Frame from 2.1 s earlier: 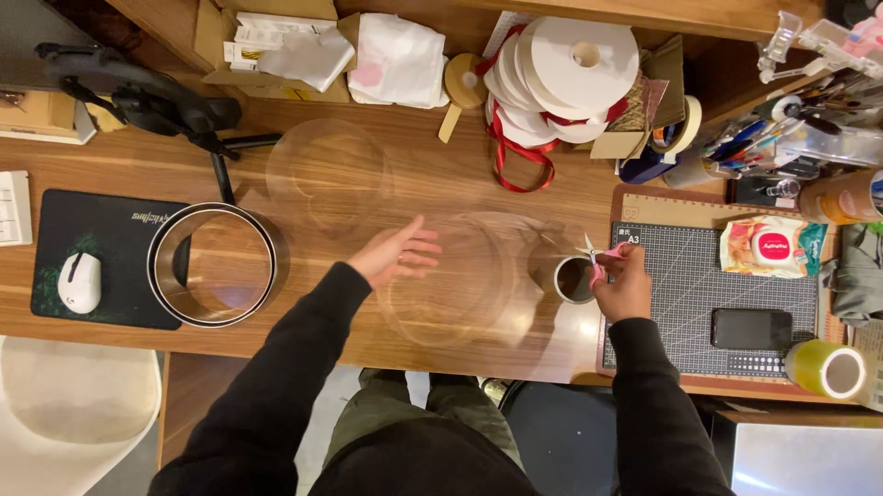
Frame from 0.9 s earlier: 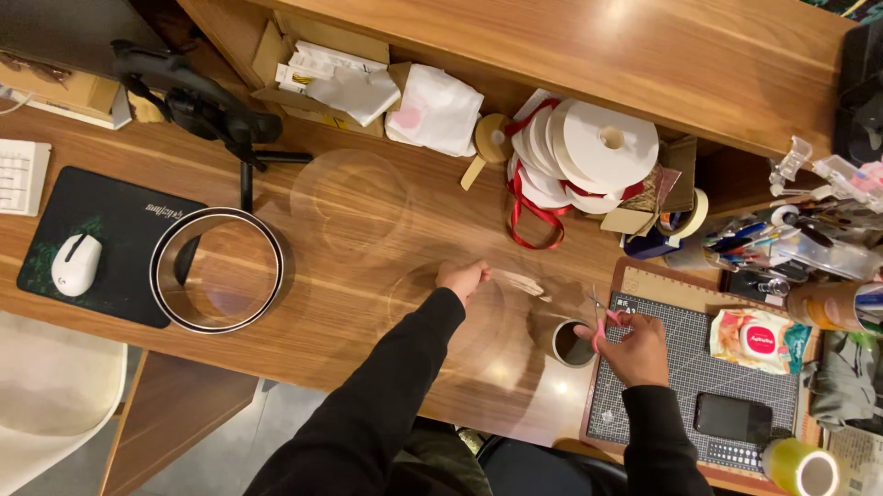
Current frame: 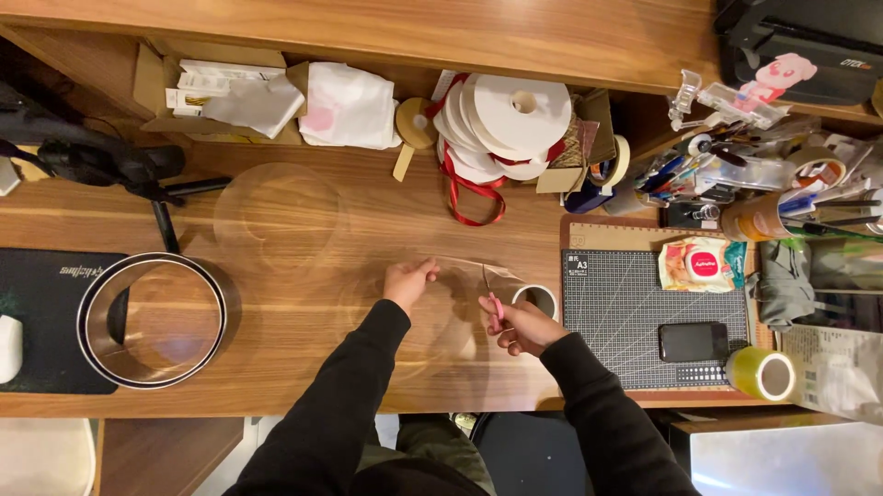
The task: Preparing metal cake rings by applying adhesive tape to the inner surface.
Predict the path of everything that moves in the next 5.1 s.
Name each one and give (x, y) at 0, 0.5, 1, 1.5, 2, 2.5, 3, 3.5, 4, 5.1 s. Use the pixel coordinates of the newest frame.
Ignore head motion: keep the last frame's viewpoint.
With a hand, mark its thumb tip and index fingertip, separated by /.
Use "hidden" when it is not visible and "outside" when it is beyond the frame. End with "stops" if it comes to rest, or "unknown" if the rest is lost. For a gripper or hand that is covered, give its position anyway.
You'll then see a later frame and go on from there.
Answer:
pink scissors: (493, 302) (481, 298) (494, 312) (474, 301) (450, 305) (448, 309) (447, 309) (443, 306) (439, 304) (506, 348)
long clear plastic strip: (414, 314) (412, 316) (413, 317) (414, 314) (404, 315) (398, 316) (390, 316) (378, 323) (368, 339) (362, 292)
left hand: (435, 258)/(440, 266) (433, 262)/(438, 268) (433, 260)/(435, 268) (433, 274)/(436, 279) (434, 281)/(436, 284) (434, 283)/(435, 287) (434, 292)/(437, 297) (433, 306)/(434, 314) (433, 333)/(434, 338) (492, 282)/(495, 261)
right hand: (479, 299)/(490, 324) (468, 294)/(481, 321) (479, 306)/(486, 332) (461, 292)/(467, 324) (438, 303)/(448, 328) (436, 314)/(447, 331) (440, 316)/(447, 328) (431, 305)/(441, 322) (428, 296)/(437, 317) (509, 351)/(522, 344)

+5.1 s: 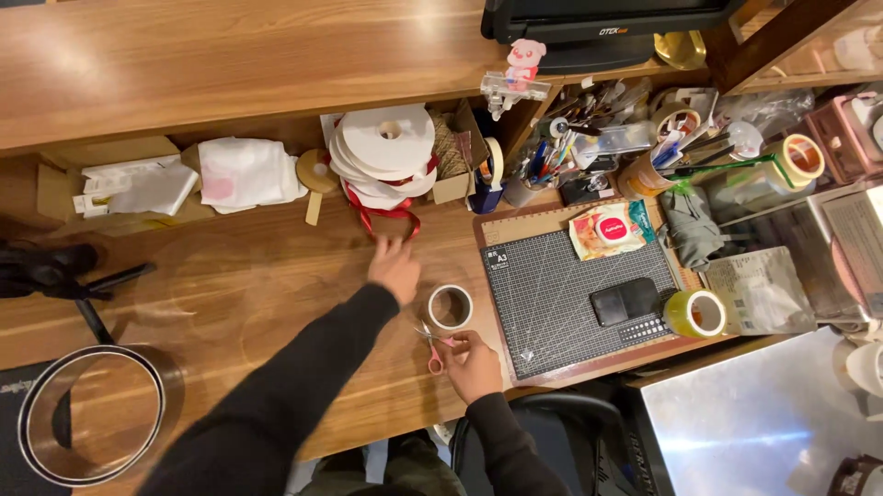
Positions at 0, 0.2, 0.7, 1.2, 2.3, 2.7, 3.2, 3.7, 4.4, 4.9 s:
roll of clear plastic film: (450, 307) (450, 307) (450, 302) (465, 301) hidden hidden hidden (727, 306) stops
long clear plastic strip: (297, 328) (297, 328) (297, 328) (297, 328) (297, 328) (297, 328) (297, 328) (296, 328) (376, 300) (415, 305)
small metal cake ring: (92, 415) (92, 415) (92, 415) (92, 415) (92, 415) (92, 415) (111, 399) (61, 440) (230, 449) (365, 337)
left hand: (413, 291)/(412, 271) (412, 364)/(404, 354) (441, 389)/(441, 373) (467, 327)/(452, 286) (242, 346)/(236, 344) (189, 414)/(165, 408) (178, 416)/(178, 416) (113, 476)/(110, 475) outside (335, 384)/(337, 381)
right hand: (439, 349)/(452, 340) (432, 329)/(439, 319) (430, 329)/(439, 322) (474, 320)/(468, 301) (571, 283)/(602, 271) (340, 298)/(352, 267) (316, 332)/(325, 304) (335, 317)/(329, 296) (429, 285)/(427, 270) (461, 331)/(459, 317)

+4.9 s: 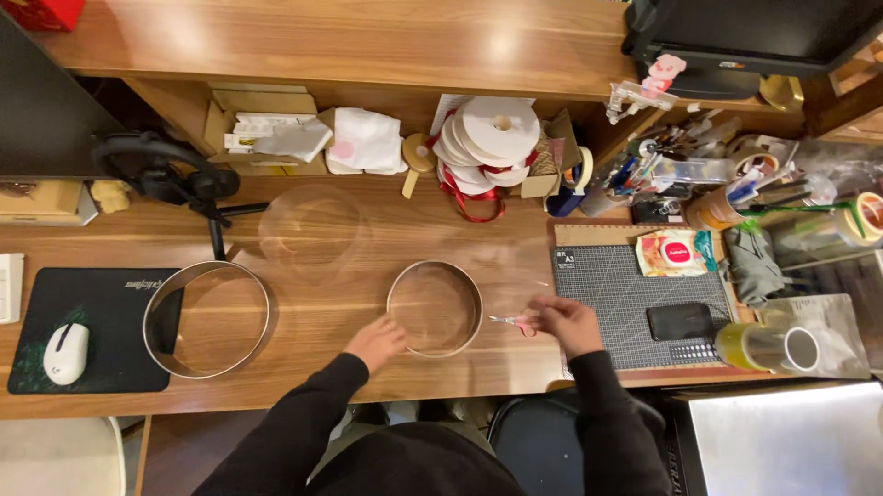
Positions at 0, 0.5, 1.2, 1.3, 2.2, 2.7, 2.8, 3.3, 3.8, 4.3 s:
long clear plastic strip: (497, 282) (468, 288) (479, 293) (444, 300) (337, 323) (342, 326) (342, 326) (330, 330) stops
large metal cake ring: (206, 320) (206, 320) (209, 317) (215, 320) (330, 330) stops
small metal cake ring: (435, 309) (424, 297) (451, 289) stops
left hand: (403, 344)/(405, 342) (381, 349)/(387, 324) (276, 347)/(257, 332) (275, 362)/(266, 338) (267, 401)/(251, 381) (325, 400)/(286, 347) (331, 403)/(292, 357) (320, 393)/(320, 382) (336, 391)/(329, 383) (333, 394)/(321, 385)
right hand: (538, 311)/(535, 300) (492, 317)/(489, 308) (500, 309)/(493, 295) (471, 317)/(462, 303) (393, 357)/(389, 351) (374, 362)/(380, 348) (376, 366)/(380, 352) (391, 390)/(375, 375) (365, 356)/(356, 337) (346, 351)/(353, 344)

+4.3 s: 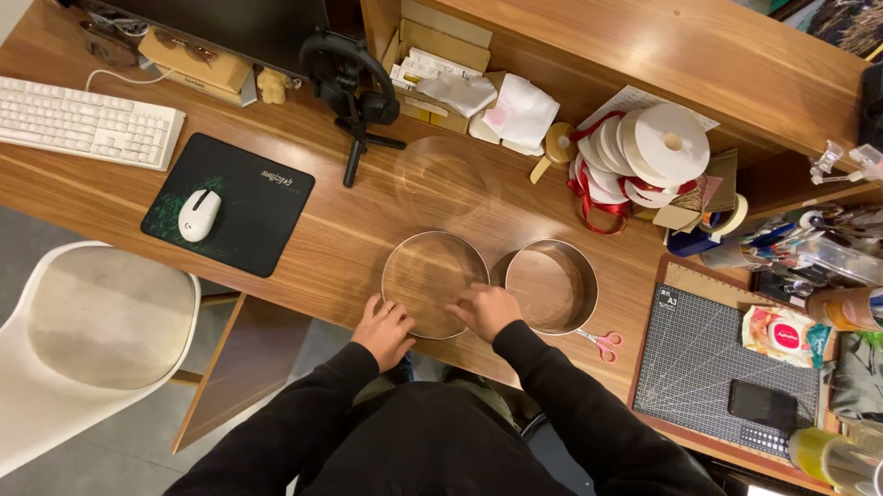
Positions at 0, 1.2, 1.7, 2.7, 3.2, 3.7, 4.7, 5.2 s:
long clear plastic strip: (436, 284) (427, 287) (424, 286) (369, 266) stops
short clear plastic strip: (446, 180) (446, 180) (446, 180) (439, 183) (562, 268) (586, 309) (548, 291) (549, 297)
large metal cake ring: (436, 285) (427, 288) (424, 287) (369, 267) stops
small metal cake ring: (550, 287) (550, 287) (550, 287) (550, 287) (550, 287) (525, 274) (543, 296) (542, 297)
left hand: (414, 342)/(406, 330) (423, 343)/(420, 340) (404, 340)/(397, 334) (324, 316)/(341, 307) (441, 319)/(464, 296) (513, 315)/(505, 309) (492, 321)/(516, 299) (507, 315)/(509, 308)
right hand: (447, 308)/(454, 304) (448, 340)/(463, 323) (465, 333)/(465, 319) (485, 228)/(486, 216) (544, 317)/(551, 319) (582, 346)/(589, 344) (493, 336)/(502, 336) (553, 344)/(553, 338)

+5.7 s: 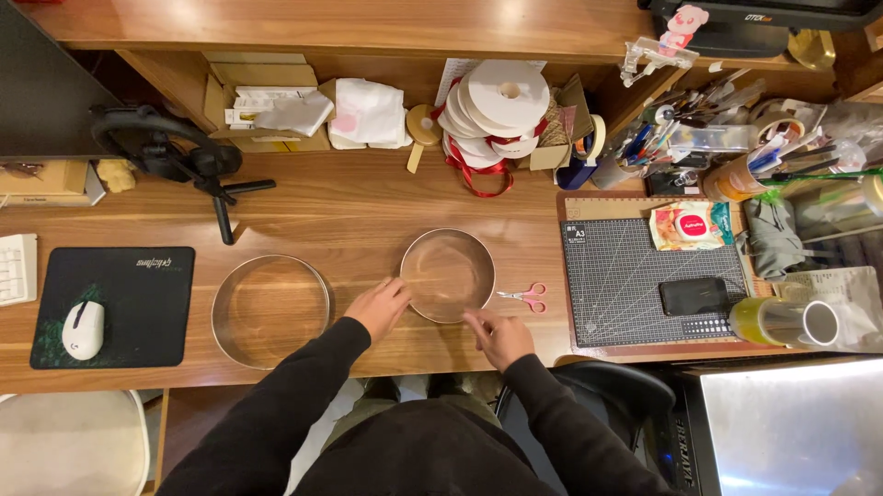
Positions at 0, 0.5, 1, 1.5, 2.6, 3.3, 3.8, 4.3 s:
short clear plastic strip: (447, 274) (446, 275) (442, 276) (439, 275) (427, 264) hidden hidden hidden
small metal cake ring: (447, 276) (445, 277) (442, 278) (439, 277) (416, 271) stops
left hand: (405, 306)/(407, 298) (404, 307)/(406, 300) (398, 310)/(404, 294) (391, 314)/(400, 296) (418, 287)/(422, 255) (453, 242)/(444, 227) (443, 240)/(434, 226) (468, 178)/(455, 168)
right hand: (466, 319)/(465, 319) (476, 281)/(483, 283) (458, 324)/(472, 310) (473, 302)/(491, 268) (559, 226)/(567, 218) (687, 209)/(691, 206) (853, 219)/outside (824, 241)/(824, 235)

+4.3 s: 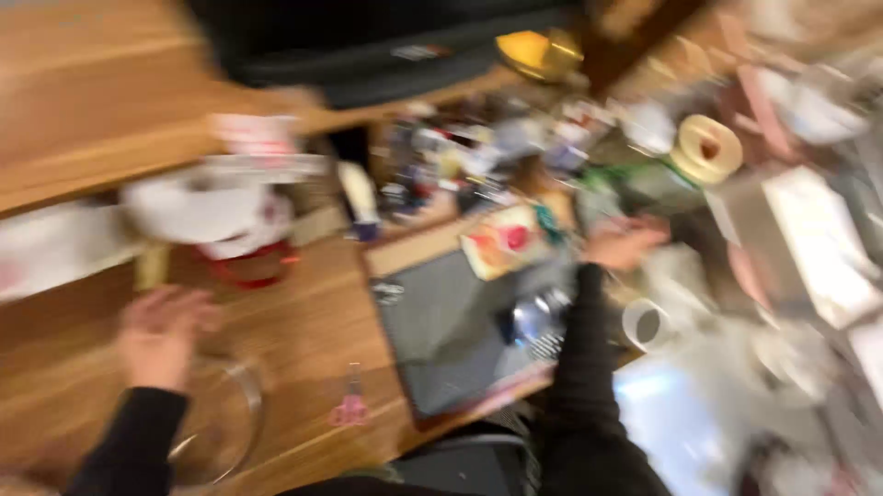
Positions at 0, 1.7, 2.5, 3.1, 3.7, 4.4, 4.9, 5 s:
roll of clear plastic film: (642, 322) (631, 322) (693, 346) (634, 346) (626, 350) stops
yellow tape roll: (603, 328) (603, 328) (612, 318) (535, 275) (661, 298) (738, 138) (724, 143) (724, 143)
thin white tape roll: hidden hidden hidden (550, 296) (631, 340) (576, 385) (593, 384) (584, 387)
left hand: (204, 301)/(183, 291) (293, 329)/(271, 305) (606, 346)/(624, 321) (551, 313)/(535, 270) (670, 313)/(653, 289) (750, 145)/(737, 147) (675, 370)/(678, 343) (608, 423)/(618, 363)
right hand: (648, 233)/(648, 226) (594, 334)/(620, 322) (664, 353)/(684, 346) (606, 330)/(636, 337) (680, 338)/(656, 311) (604, 377)/(590, 355) (639, 390)/(612, 344) (613, 380)/(584, 346)

